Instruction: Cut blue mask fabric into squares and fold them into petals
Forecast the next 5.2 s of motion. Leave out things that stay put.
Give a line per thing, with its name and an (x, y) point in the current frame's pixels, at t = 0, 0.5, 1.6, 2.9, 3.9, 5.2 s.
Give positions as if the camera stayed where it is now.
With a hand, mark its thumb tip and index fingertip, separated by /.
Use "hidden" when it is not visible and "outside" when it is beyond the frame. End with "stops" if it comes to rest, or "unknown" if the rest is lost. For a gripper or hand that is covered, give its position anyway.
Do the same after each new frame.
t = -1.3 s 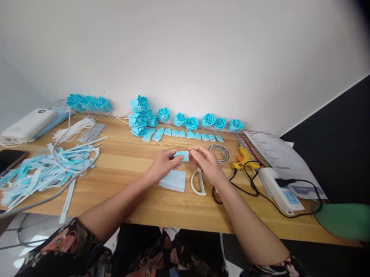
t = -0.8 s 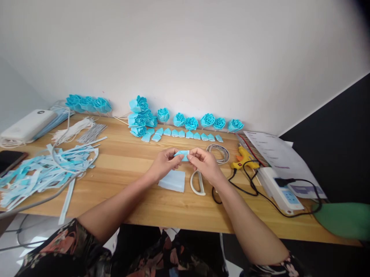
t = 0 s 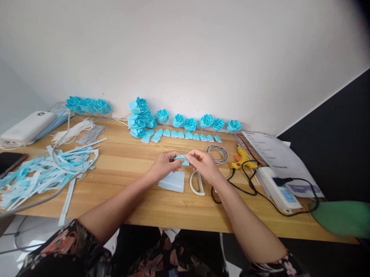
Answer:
right hand: (186, 156)/(187, 161) (188, 154)/(188, 162) (209, 153)/(206, 154) (206, 154)/(203, 154) (194, 154)/(194, 154) (187, 162)/(189, 164)

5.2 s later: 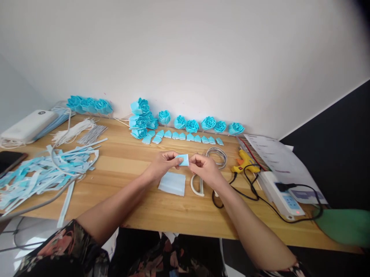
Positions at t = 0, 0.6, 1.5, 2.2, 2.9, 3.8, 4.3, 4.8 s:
right hand: (189, 165)/(190, 167) (192, 162)/(188, 158) (191, 162)/(189, 165) (190, 167)/(191, 170) (189, 166)/(195, 146) (189, 162)/(197, 142) stops

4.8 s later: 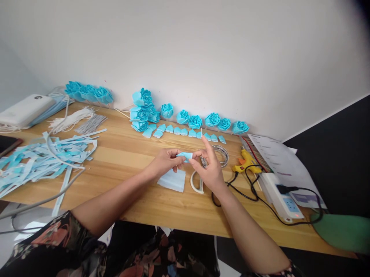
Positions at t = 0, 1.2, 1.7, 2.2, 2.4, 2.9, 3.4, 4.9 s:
small white tape strip: (202, 132) (196, 143) (193, 141) (191, 142) (191, 141) (196, 136) (196, 137) hidden
right hand: (192, 158)/(202, 137) (193, 159)/(196, 142) (194, 160)/(193, 144) (194, 161)/(192, 146) (194, 161)/(191, 145) (192, 159)/(198, 138) (193, 159)/(197, 139) (189, 161)/(190, 162)

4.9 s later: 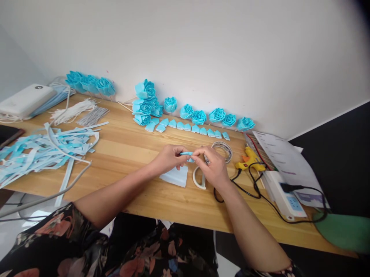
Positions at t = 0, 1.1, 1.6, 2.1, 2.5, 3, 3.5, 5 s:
small blue mask fabric piece (petal): (188, 155) (191, 156) (194, 152) (194, 154) (187, 164) (186, 152) (187, 151) (192, 153)
small white tape strip: hidden hidden hidden hidden hidden (199, 156) (194, 149) (202, 141)
left hand: (190, 157)/(188, 161) (190, 148)/(190, 153) (193, 159)/(194, 139) (193, 147)/(191, 140) (193, 155)/(189, 159) (190, 145)/(183, 149) (189, 144)/(185, 148) (195, 152)/(189, 153)
right hand: (193, 156)/(193, 158) (197, 153)/(198, 155) (200, 150)/(202, 152) (199, 151)/(201, 154) (194, 158)/(194, 159) (204, 155)/(206, 157) (193, 159)/(202, 140) (195, 153)/(219, 130)

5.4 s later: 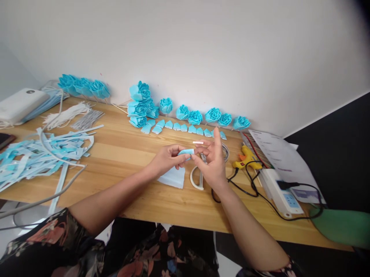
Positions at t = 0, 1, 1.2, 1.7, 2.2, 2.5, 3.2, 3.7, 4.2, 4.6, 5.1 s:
small blue mask fabric piece (petal): (187, 153) (185, 157) (184, 155) (183, 154) (183, 155) (184, 156) (183, 159) (187, 156) (187, 152) (186, 154) (181, 146)
left hand: (191, 155)/(187, 157) (189, 159)/(184, 161) (188, 156)/(182, 159) (186, 156)/(183, 159) (187, 156)/(182, 160) (186, 156)/(182, 161) (187, 159)/(181, 164) (191, 163)/(185, 162) (189, 155)/(181, 158) (190, 156)/(183, 159) (185, 146)/(179, 153)
right hand: (192, 154)/(216, 129) (195, 153)/(210, 130) (198, 151)/(207, 131) (190, 158)/(187, 143) (190, 158)/(186, 144) (190, 158)/(185, 144) (186, 159)/(183, 144) (189, 157)/(197, 134) (193, 154)/(199, 133) (193, 154)/(198, 133) (216, 146)/(211, 143)

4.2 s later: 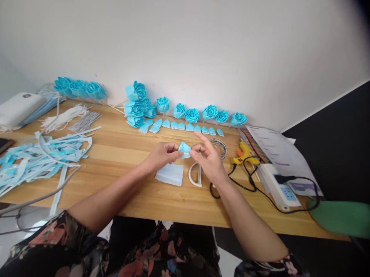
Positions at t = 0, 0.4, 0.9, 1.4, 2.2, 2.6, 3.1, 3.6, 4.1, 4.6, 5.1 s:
small blue mask fabric piece (petal): (184, 150) (184, 151) (178, 144) (180, 146) (179, 145) (178, 145) (180, 147) (179, 147) (181, 149) (180, 147) (184, 147)
left hand: (186, 153)/(179, 156) (187, 153)/(181, 156) (182, 144)/(176, 151) (183, 146)/(179, 153) (182, 145)/(178, 153) (182, 144)/(178, 153) (184, 147)/(178, 156) (183, 147)/(177, 155) (185, 149)/(179, 157) (184, 146)/(179, 155) (187, 151)/(181, 158)
right hand: (191, 151)/(196, 130) (190, 151)/(195, 131) (214, 143)/(208, 140) (203, 148)/(201, 149) (205, 146)/(203, 148) (195, 151)/(192, 152) (191, 153)/(188, 157) (191, 153)/(188, 157) (188, 154)/(185, 158) (194, 151)/(191, 145) (189, 153)/(188, 141)

